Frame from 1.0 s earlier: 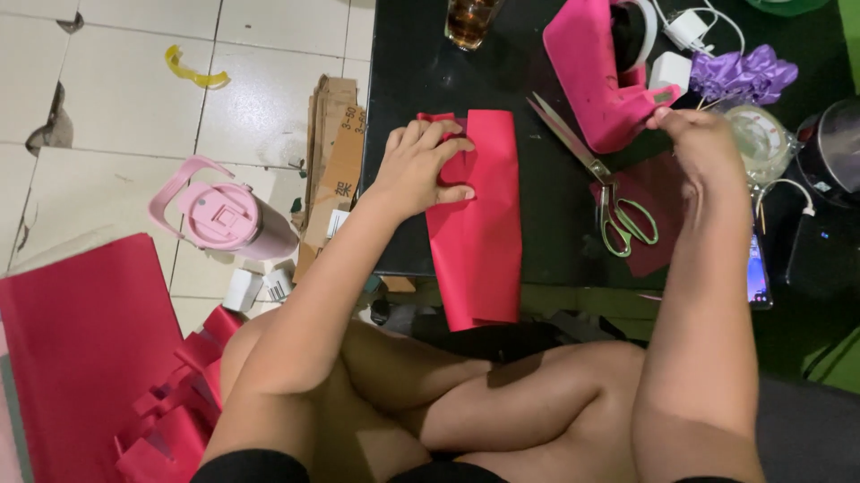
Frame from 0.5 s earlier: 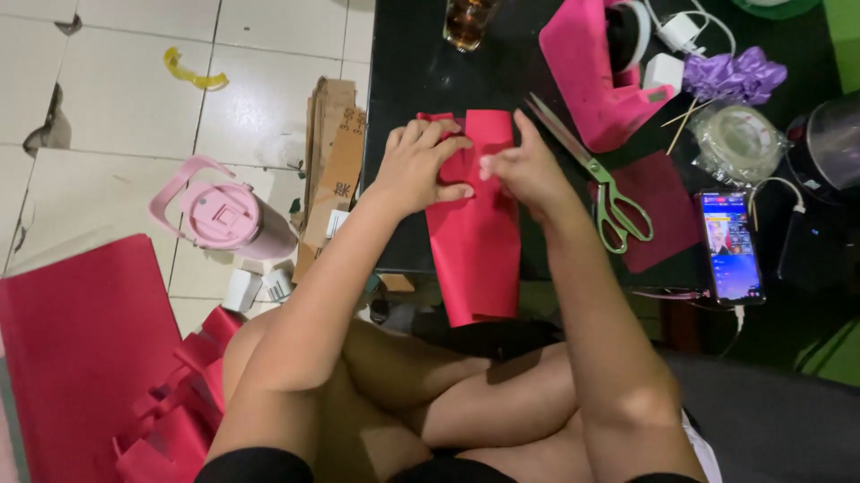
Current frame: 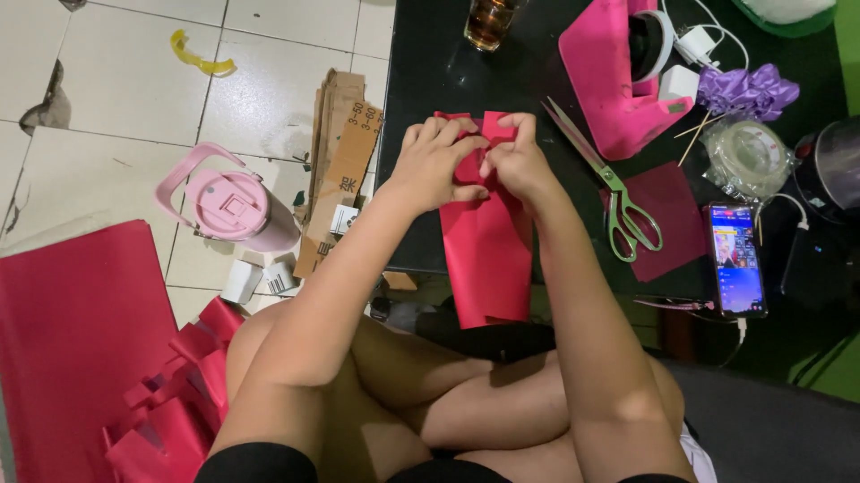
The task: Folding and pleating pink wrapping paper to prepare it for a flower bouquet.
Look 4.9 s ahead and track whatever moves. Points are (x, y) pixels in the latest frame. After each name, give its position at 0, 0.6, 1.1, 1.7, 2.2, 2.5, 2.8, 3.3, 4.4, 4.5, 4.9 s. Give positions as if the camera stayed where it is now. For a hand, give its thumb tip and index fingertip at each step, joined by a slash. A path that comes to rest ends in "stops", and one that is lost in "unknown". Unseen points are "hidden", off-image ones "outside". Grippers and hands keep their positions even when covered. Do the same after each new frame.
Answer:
folded pink wrapping paper: (484, 221) (487, 222) (486, 219) (477, 223) (412, 271) (221, 368) outside outside outside outside outside
left hand: (483, 195)/(482, 147) (484, 194)/(483, 144) (484, 192)/(484, 141) (457, 161)/(441, 129) (425, 289)/(388, 267) (261, 416)/(220, 394) outside outside outside outside (193, 440)/(165, 427)
right hand: (494, 153)/(501, 124) (487, 151)/(507, 134) (486, 174)/(514, 162) (486, 262)/(525, 229) (458, 283)/(495, 227) (491, 259)/(520, 231) (490, 282)/(494, 268) (517, 270)/(519, 271) (514, 278)/(515, 279) stops

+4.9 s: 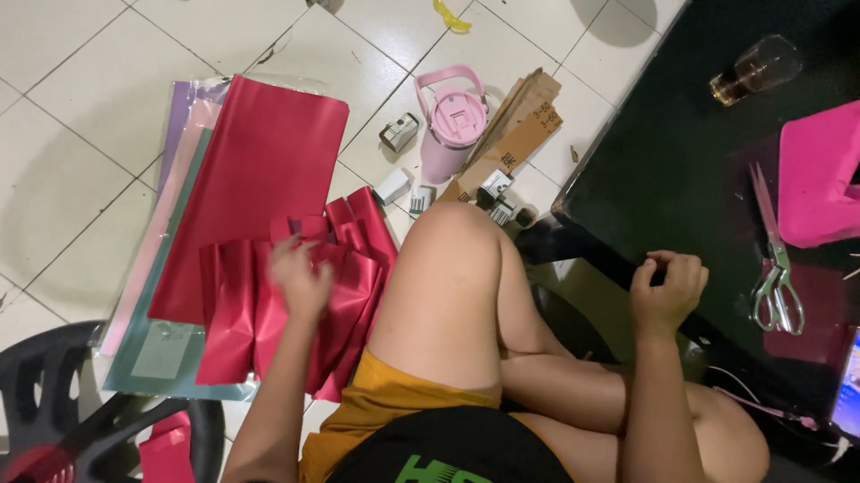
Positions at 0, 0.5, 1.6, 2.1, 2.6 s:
metal scissors: (777, 255) (777, 255) (777, 255) (751, 260) (755, 284)
left hand: (321, 267)/(312, 245) (402, 208)/(394, 178) (377, 256)/(381, 241) (370, 236)/(361, 214) (384, 220)/(376, 199)
right hand: (652, 266)/(652, 260) (645, 257)/(648, 258) (653, 256)/(658, 257) (740, 264)/(766, 258) (746, 289)/(760, 285)

